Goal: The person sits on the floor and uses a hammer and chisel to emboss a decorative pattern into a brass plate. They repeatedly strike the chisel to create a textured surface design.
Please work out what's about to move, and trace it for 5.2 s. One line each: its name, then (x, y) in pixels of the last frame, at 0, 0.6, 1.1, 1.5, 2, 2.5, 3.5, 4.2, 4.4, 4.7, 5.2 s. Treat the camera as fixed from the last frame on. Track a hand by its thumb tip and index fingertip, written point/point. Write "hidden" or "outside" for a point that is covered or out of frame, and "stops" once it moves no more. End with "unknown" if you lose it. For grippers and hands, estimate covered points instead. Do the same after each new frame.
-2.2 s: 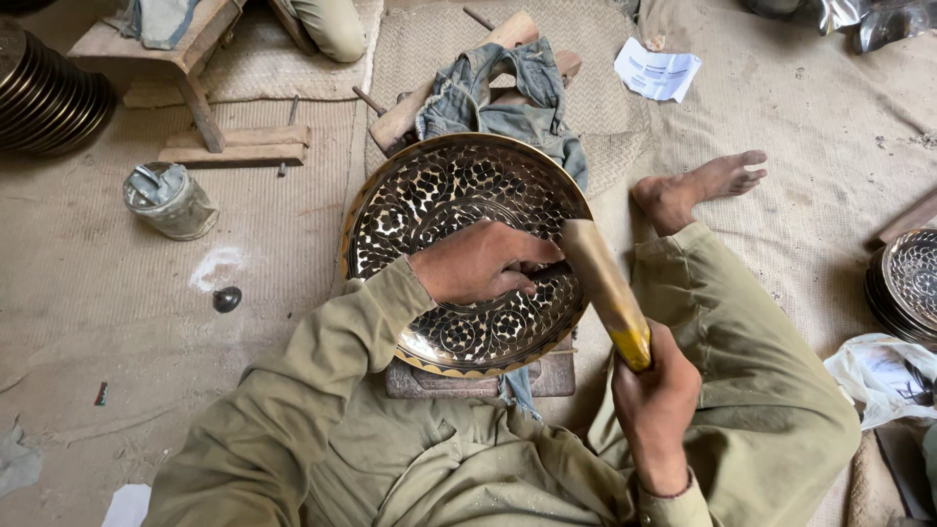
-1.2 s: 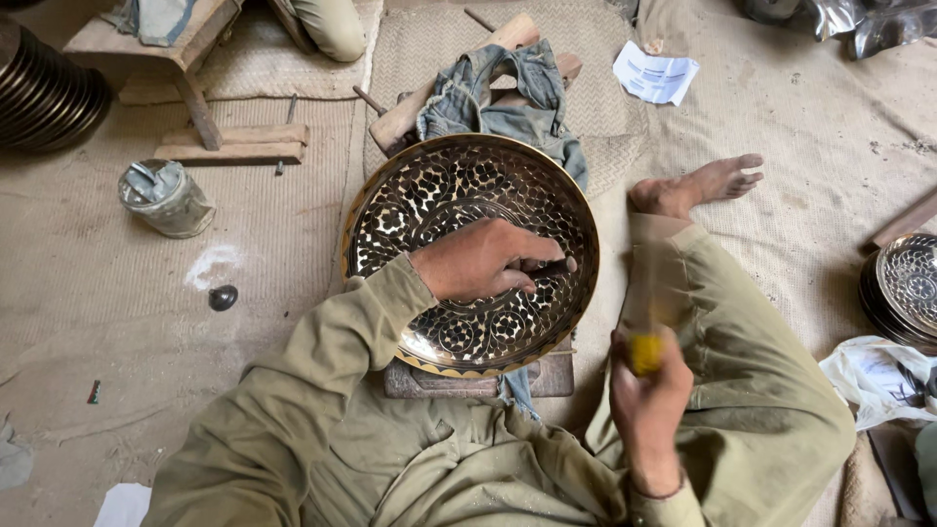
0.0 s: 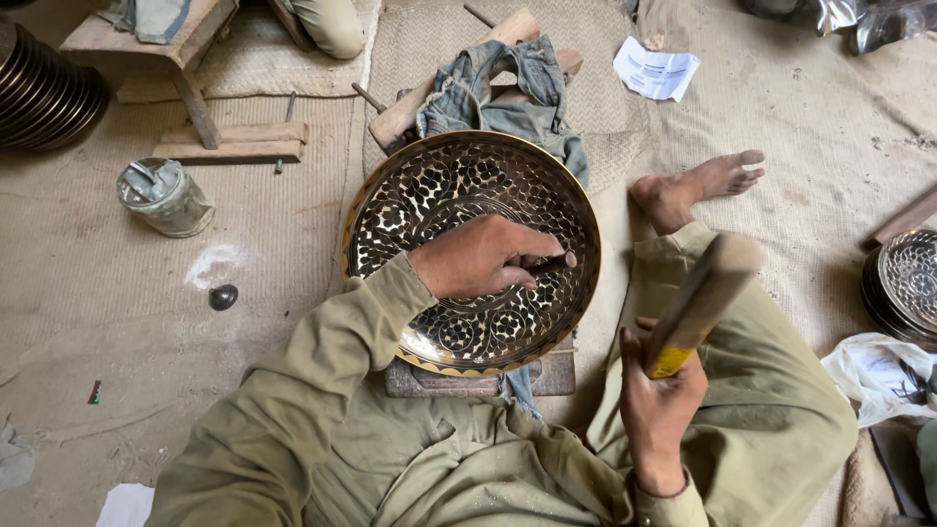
wooden mallet stick with yellow band: (700, 307) (658, 297) (618, 294) (624, 298) (618, 295) (633, 286) (605, 274) (632, 277) (653, 283) (608, 276) (665, 278)
small metal chisel: (552, 263) (553, 264) (548, 257) (551, 257) (550, 257) (550, 256) (541, 252) (548, 252) stops
left hand: (537, 290)/(565, 254) (546, 289)/(571, 249) (542, 284)/(564, 249) (544, 282)/(558, 255) (542, 286)/(564, 248) (542, 285)/(565, 246) (537, 278)/(561, 241) (537, 276)/(561, 240) (537, 278)/(561, 241) (537, 273)/(559, 235) (539, 274)/(560, 232)
right hand: (635, 334)/(650, 324) (631, 339)/(647, 327) (638, 346)/(644, 323) (634, 343)/(642, 324) (633, 357)/(640, 334) (633, 336)/(647, 321) (630, 333)/(635, 314) (626, 326)/(639, 314) (622, 325)/(636, 319) (636, 340)/(639, 313) (631, 325)/(647, 309)

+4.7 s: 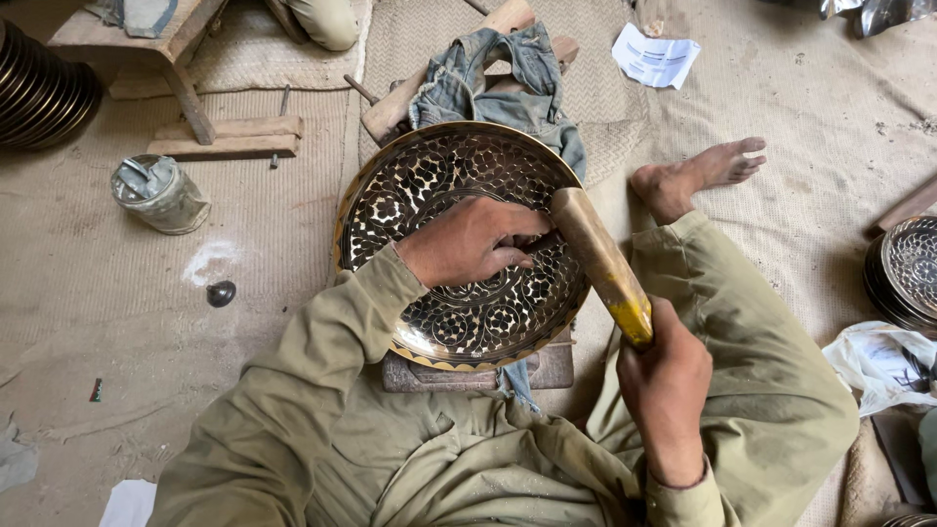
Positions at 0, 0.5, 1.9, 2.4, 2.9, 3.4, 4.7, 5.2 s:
wooden mallet stick with yellow band: (603, 268) (661, 268) (613, 268) (633, 273) (646, 270) (631, 269) (609, 262) (716, 288)
small metal chisel: (534, 242) (540, 239) (539, 239) (543, 232) (544, 231) (544, 229) (537, 227) (516, 429)
left hand: (531, 266)/(553, 227) (533, 268)/(554, 224) (533, 265)/(548, 226) (534, 265)/(553, 220) (535, 265)/(556, 219) (534, 258)/(557, 216) (533, 258)/(548, 212) (521, 381)/(523, 357)
right hand: (633, 332)/(635, 305) (627, 317)/(643, 301) (637, 333)/(641, 303) (625, 321)/(635, 304) (625, 320)/(637, 311) (632, 319)/(645, 305) (632, 327)/(638, 314) (633, 340)/(648, 324)

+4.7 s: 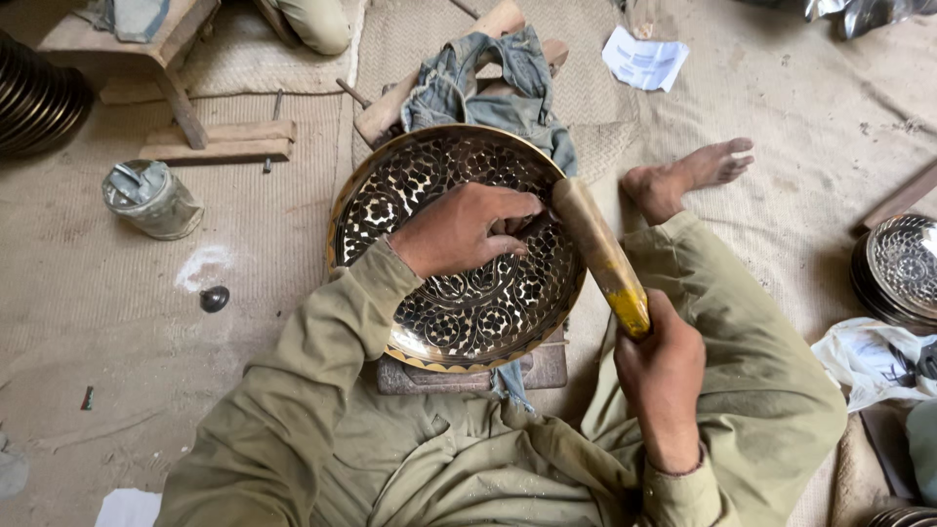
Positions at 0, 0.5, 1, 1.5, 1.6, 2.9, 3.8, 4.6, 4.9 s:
wooden mallet stick with yellow band: (602, 258) (706, 281) (787, 327) hidden hidden (573, 200) (568, 198) (572, 186) (557, 193)
small metal chisel: (530, 224) (514, 422) (475, 413) (446, 406) (433, 368) (501, 224) stops
left hand: (526, 255)/(540, 210) (518, 374)/(519, 350) outside/(505, 526) (462, 421)/(456, 391) (452, 396)/(441, 371) (511, 246)/(503, 199) (515, 245)/(514, 214) stops
right hand: (625, 322)/(631, 308) (627, 334)/(641, 318) (662, 367)/(688, 352) (797, 414)/(826, 392) (790, 393)/(816, 366) (592, 234)/(603, 218) (616, 227)/(616, 206) stops

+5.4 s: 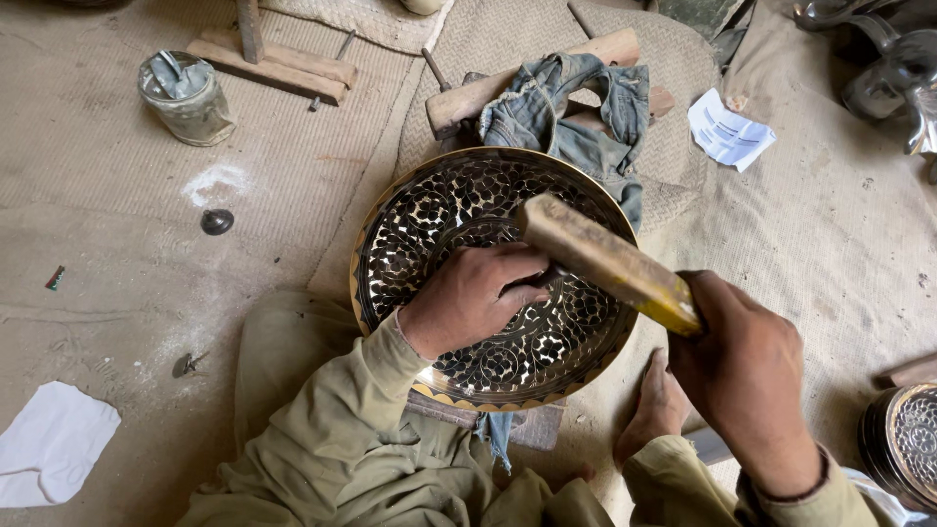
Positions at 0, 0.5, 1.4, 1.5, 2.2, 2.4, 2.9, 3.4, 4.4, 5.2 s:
wooden mallet stick with yellow band: (611, 265) (613, 263) (616, 272) (639, 268) (646, 268) (634, 271) (633, 272) (618, 275) (622, 270) (689, 270)
small metal chisel: (536, 277) (529, 276) (533, 278) (531, 277) (529, 277) (531, 279) (528, 278) (525, 277) stops

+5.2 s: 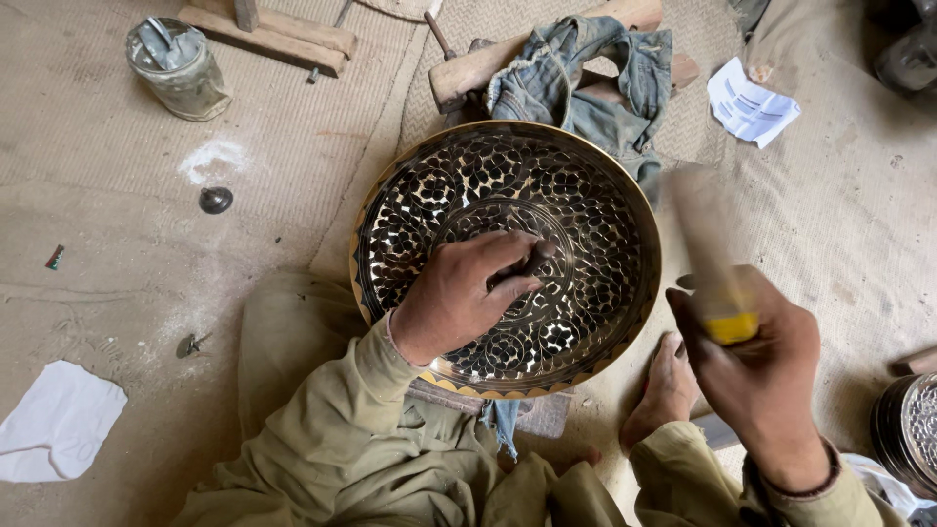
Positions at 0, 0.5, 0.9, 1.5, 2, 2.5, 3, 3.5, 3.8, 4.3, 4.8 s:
wooden mallet stick with yellow band: (713, 256) (681, 255) (675, 265) (625, 269) (639, 271) (637, 268) (641, 260) (615, 267) (672, 274) (613, 273) (615, 281)
small metal chisel: (527, 259) (520, 260) (517, 259) (510, 267) (511, 265) (514, 266) (514, 266) (513, 267) (512, 265) (506, 270) (500, 275)
left hand: (543, 283)/(549, 246) (540, 280)/(539, 251) (538, 281)/(536, 249) (533, 280)/(529, 261) (534, 285)/(522, 265) (528, 283)/(526, 261) (531, 286)/(529, 257) (529, 287)/(522, 264) (529, 286)/(526, 256) (528, 286)/(520, 260) (522, 286)/(512, 270)

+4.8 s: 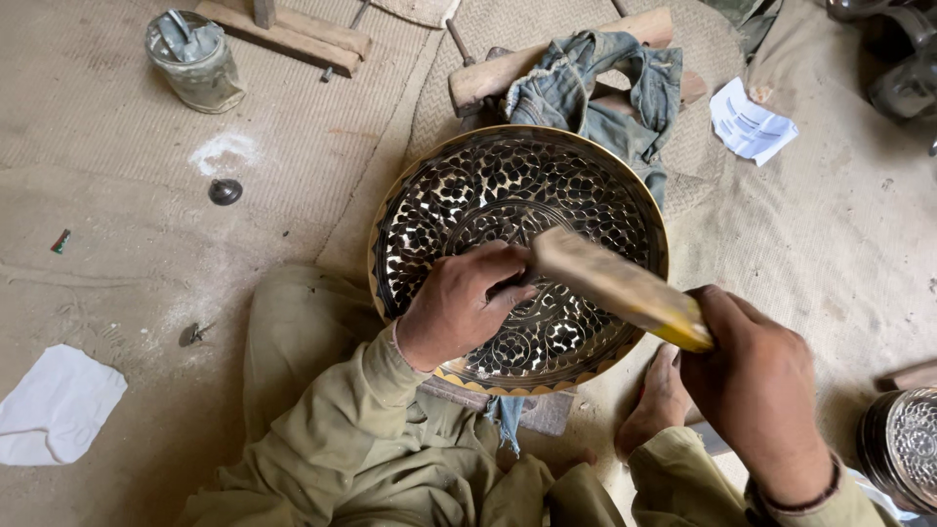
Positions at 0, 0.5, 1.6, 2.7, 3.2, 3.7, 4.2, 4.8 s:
wooden mallet stick with yellow band: (622, 288) (621, 279) (587, 268) (574, 266) (570, 258) (702, 202) (632, 165) (612, 209)
small metal chisel: (514, 278) (515, 278) (516, 271) (498, 275) (500, 277) (350, 241) (493, 252) (553, 250)
left hand: (534, 290)/(525, 274) (527, 301)/(532, 265) (526, 297)/(525, 269) (520, 293)/(513, 270) (517, 293)/(514, 268) (395, 248)/(372, 226) (511, 278)/(506, 253) (563, 279)/(578, 230)
right hand: (688, 340)/(688, 308) (645, 363)/(678, 359) (653, 334)/(658, 313) (649, 337)/(656, 315) (641, 329)/(650, 307) (650, 306)/(665, 282) (609, 287)/(634, 250) (628, 292)/(652, 260)

